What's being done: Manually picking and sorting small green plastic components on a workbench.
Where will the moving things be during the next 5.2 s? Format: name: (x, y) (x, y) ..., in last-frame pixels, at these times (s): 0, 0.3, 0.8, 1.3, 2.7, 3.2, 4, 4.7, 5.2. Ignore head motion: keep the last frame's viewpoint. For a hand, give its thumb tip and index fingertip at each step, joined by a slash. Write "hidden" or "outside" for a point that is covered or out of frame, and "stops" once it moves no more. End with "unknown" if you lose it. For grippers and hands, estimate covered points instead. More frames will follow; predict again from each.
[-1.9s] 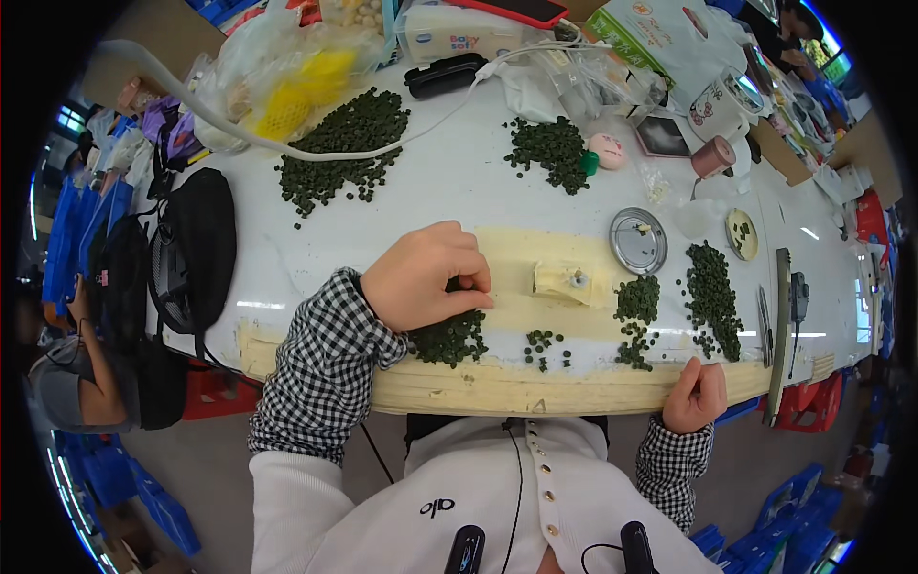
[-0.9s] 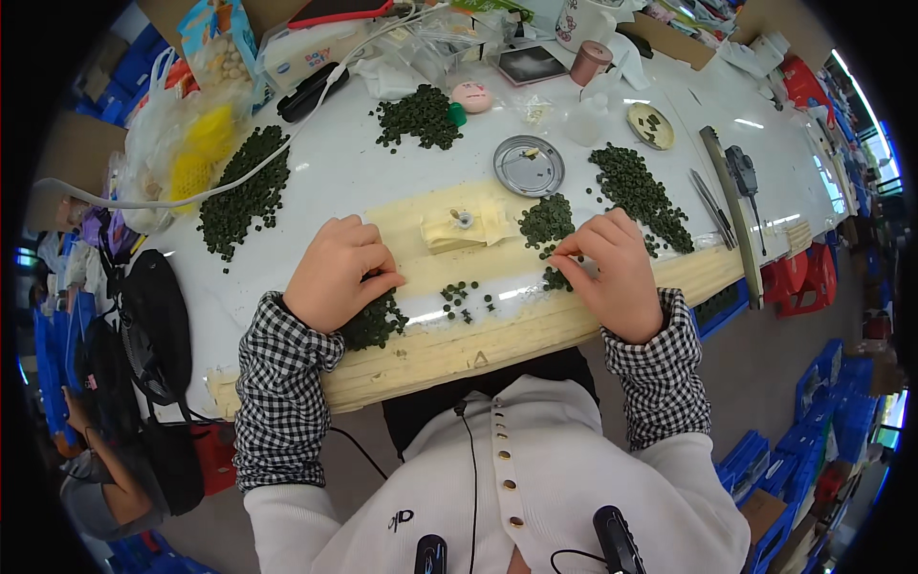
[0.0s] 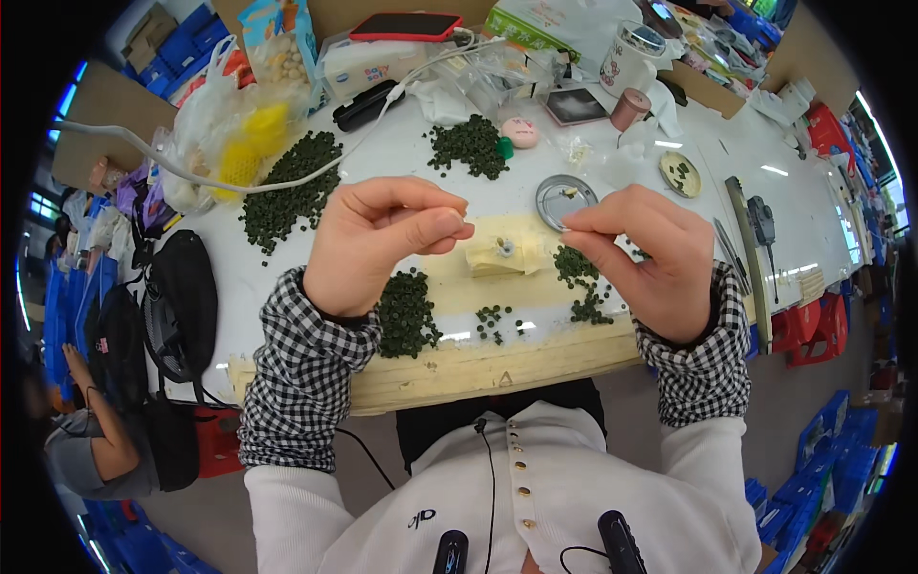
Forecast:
small green plastic cap: (466, 214) (464, 227) (476, 238) (483, 249) (480, 242) (487, 247) (488, 250) (479, 236) (477, 233)
left hand: (442, 219)/(456, 200) (446, 225)/(466, 211) (457, 237)/(477, 224) (473, 257)/(482, 236) (469, 263)/(472, 242) (467, 261)/(476, 242) (471, 263)/(478, 244) (466, 249)/(469, 230) (463, 244)/(466, 227)
right hand: (575, 237)/(581, 219) (531, 240)/(519, 212) (521, 246)/(504, 225) (516, 245)/(505, 228) (508, 258)/(494, 236) (506, 256)/(495, 237) (506, 255)/(497, 238) (509, 255)/(488, 225) (504, 260)/(484, 228)

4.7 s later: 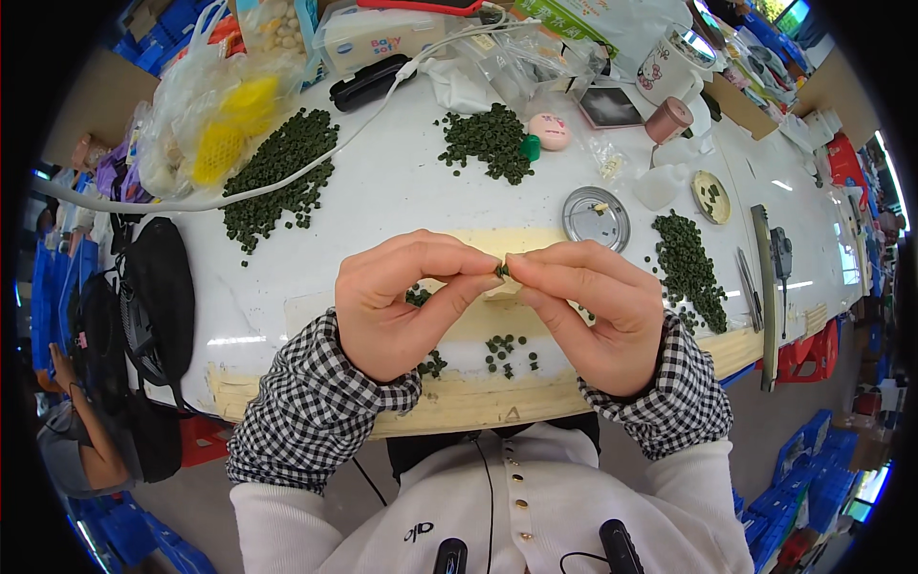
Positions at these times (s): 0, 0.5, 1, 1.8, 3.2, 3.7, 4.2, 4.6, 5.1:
small green plastic cap: (501, 270) (498, 265) (496, 268) (492, 261) (504, 295) (503, 290) (488, 269) (490, 269) (493, 278)
thin glue applicator stick: hidden hidden hidden hidden (512, 285) (525, 270) (530, 267) stops
left hand: (482, 282)/(488, 262) (478, 275)/(484, 256) (475, 277)/(484, 261) (465, 272)/(477, 254) (483, 304)/(494, 289) (481, 298)/(492, 283) (469, 284)/(477, 261) (471, 283)/(482, 261) (472, 296)/(481, 278)
right hand: (535, 295)/(515, 262) (527, 300)/(510, 264) (527, 303)/(505, 269) (578, 247)/(570, 228) (553, 279)/(552, 268) (552, 253)/(562, 242) (547, 274)/(540, 246) (524, 305)/(504, 262) (550, 286)/(536, 239)

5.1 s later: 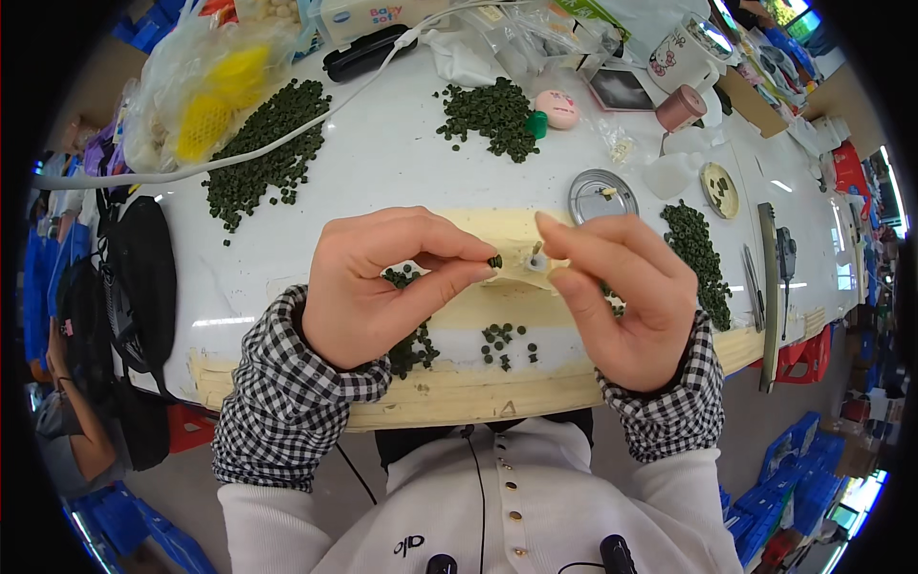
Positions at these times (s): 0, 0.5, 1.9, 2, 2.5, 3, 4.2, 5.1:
small green plastic cap: (495, 263) (468, 350) (468, 350) (468, 350) hidden hidden hidden hidden
left hand: (471, 281)/(482, 262) (444, 320)/(455, 307) (383, 345)/(386, 332) (381, 345)/(381, 332) (502, 398)/(497, 337) (539, 363)/(532, 327) (522, 349)/(506, 349) (538, 383)/(506, 356)
right hand: (560, 273)/(547, 220) (622, 273)/(622, 236) (603, 346)/(607, 335) (597, 351)/(601, 339) (577, 359)/(584, 347) (598, 349)/(606, 339) (612, 337)/(619, 327) (593, 345)/(608, 327)

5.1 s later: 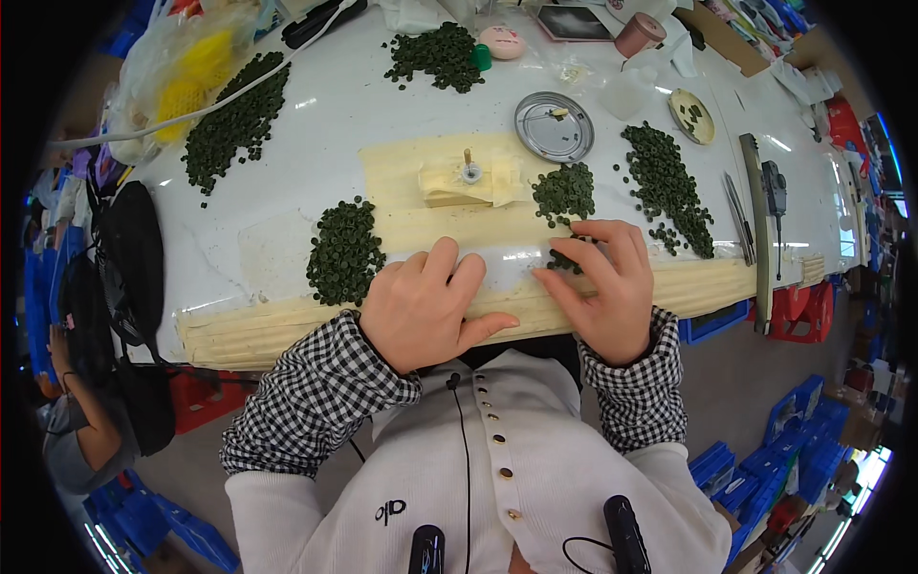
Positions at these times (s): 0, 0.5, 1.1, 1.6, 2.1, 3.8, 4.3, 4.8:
small cluster of green parts: (569, 258) (636, 246) (651, 236) stops
left hand: (499, 310)/(460, 280) (474, 274)/(453, 274) (468, 273)/(447, 276) (467, 273)/(447, 279) (468, 276)/(446, 281) (475, 278)/(463, 272) (477, 280)/(470, 269) (327, 131)/(321, 133)
right hand: (555, 268)/(568, 246) (623, 238)/(630, 230) (569, 237)/(578, 234) (596, 238)/(599, 225) (628, 236)/(631, 225) (625, 239)/(633, 233) unknown

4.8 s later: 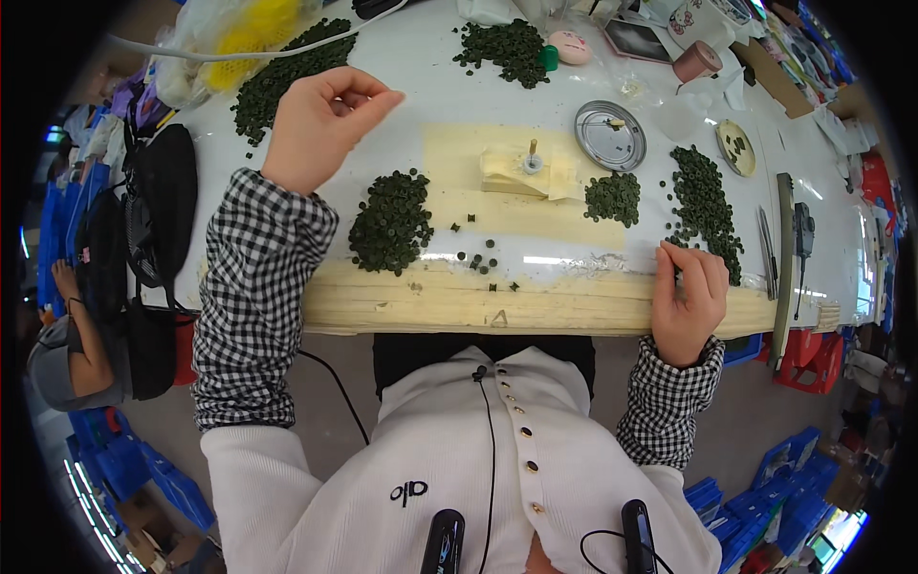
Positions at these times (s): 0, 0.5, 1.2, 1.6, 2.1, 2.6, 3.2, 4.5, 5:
small bunch of assembled green parts: (480, 258) (469, 253) (489, 247) (415, 201) (322, 151) hidden hidden hidden hidden
round pile of green plastic caps: (390, 221) (390, 221) (390, 221) (390, 221) (390, 221) (390, 221) (406, 221) (413, 210) (404, 195)
left hand: (391, 101)/(383, 102) (293, 79)/(286, 74) (383, 219)/(443, 233) (437, 206)/(481, 208) (310, 120)/(341, 102) (282, 68)/(275, 52) (440, 272)/(448, 180) (443, 247)/(466, 201) (437, 189)/(441, 178)
right hand: (665, 254)/(670, 249) (459, 284)/(474, 221) (470, 239)/(494, 235) (444, 249)/(452, 234) (586, 198)/(595, 217) (569, 246)/(580, 261) unknown

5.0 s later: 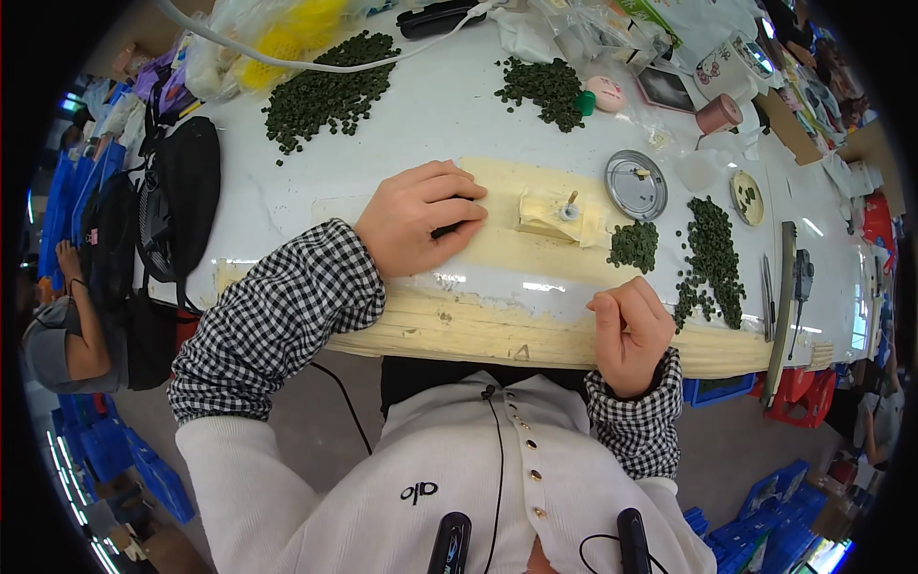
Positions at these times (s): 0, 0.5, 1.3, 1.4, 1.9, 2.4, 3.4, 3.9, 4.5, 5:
round pile of green plastic caps: (442, 225) (430, 186) (421, 180) stops
handful of green plastic parts: hidden hidden (520, 83) (520, 83) (532, 85) (521, 74) (499, 53) (486, 42) (473, 276) (530, 301)
left hand: (471, 221)/(477, 212) (452, 178)/(457, 167) (512, 123)/(513, 63) (525, 115)/(521, 56) (541, 108)/(523, 67) (540, 99)/(524, 78) (510, 35)/(493, 63) (495, 26)/(494, 47) (487, 238)/(499, 264) (544, 273)/(558, 299)

